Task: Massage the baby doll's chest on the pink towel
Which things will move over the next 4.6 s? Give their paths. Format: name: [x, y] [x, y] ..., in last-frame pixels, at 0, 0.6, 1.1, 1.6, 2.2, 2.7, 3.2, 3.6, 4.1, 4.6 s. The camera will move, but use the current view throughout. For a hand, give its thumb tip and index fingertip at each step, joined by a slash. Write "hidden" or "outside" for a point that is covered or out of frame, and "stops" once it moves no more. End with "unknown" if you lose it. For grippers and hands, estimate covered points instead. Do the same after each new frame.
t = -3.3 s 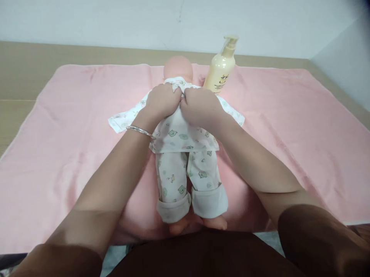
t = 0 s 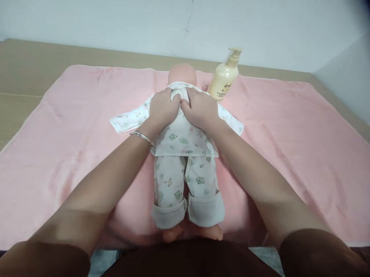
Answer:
left hand: [175, 95]/[177, 99] [179, 101]/[180, 99] [176, 92]/[177, 100] [179, 102]/[182, 104] [179, 102]/[181, 101] [176, 98]/[178, 94] [176, 97]/[180, 93] [175, 99]/[177, 91] [174, 99]/[177, 94] unknown
right hand: [182, 99]/[183, 97] [185, 98]/[185, 95] [183, 100]/[188, 112] [186, 99]/[186, 100] [187, 95]/[189, 98] [189, 94]/[187, 89] [189, 92]/[183, 80] [184, 97]/[181, 87] [184, 95]/[179, 83] [237, 52]/[240, 5]

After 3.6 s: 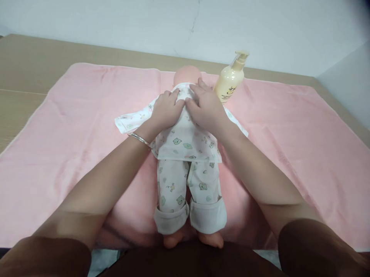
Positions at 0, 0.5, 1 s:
right hand: [189, 99]/[185, 88] [189, 97]/[184, 85] [245, 56]/[249, 9]

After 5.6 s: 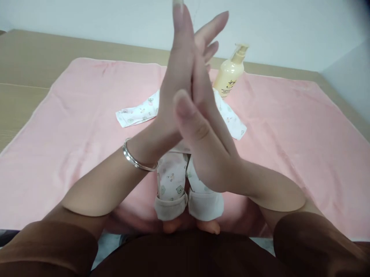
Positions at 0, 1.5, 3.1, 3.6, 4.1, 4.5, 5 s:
baby doll in white patterned pajamas: [180, 152] [189, 140] stops
left hand: [182, 25]/outside [172, 83]/[177, 93] [182, 93]/[186, 96] [185, 97]/[185, 100] [185, 99]/[181, 107] [182, 87]/[179, 95] [182, 90]/[178, 91]

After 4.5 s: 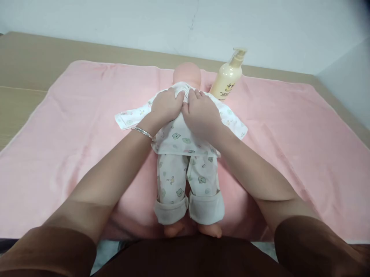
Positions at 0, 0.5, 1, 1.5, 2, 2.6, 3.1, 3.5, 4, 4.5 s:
left hand: [181, 90]/[178, 97] [181, 93]/[177, 93] [180, 92]/[180, 95] [179, 94]/[181, 102] [183, 98]/[185, 106] [183, 94]/[184, 101] [181, 95]/[181, 102] [184, 99]/[186, 98] [180, 100]/[181, 104] [179, 95]/[183, 98]
right hand: [187, 101]/[187, 96] [188, 96]/[188, 95] [188, 97]/[190, 93] [188, 99]/[190, 107] [190, 95]/[190, 103] [190, 95]/[188, 93] [188, 101]/[187, 99] [191, 90]/[192, 94] [189, 96]/[189, 95] [190, 98]/[188, 104]

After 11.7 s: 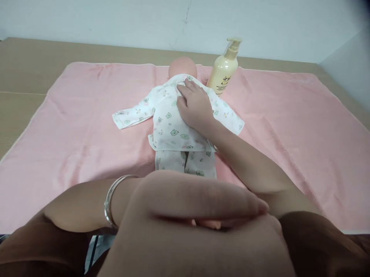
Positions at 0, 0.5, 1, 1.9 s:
yellow lotion pump bottle: [224, 69] [224, 69] [217, 71] [215, 74]
right hand: [180, 99]/[173, 88] [242, 38]/outside [221, 67]/[225, 30] [219, 64]/[220, 41]

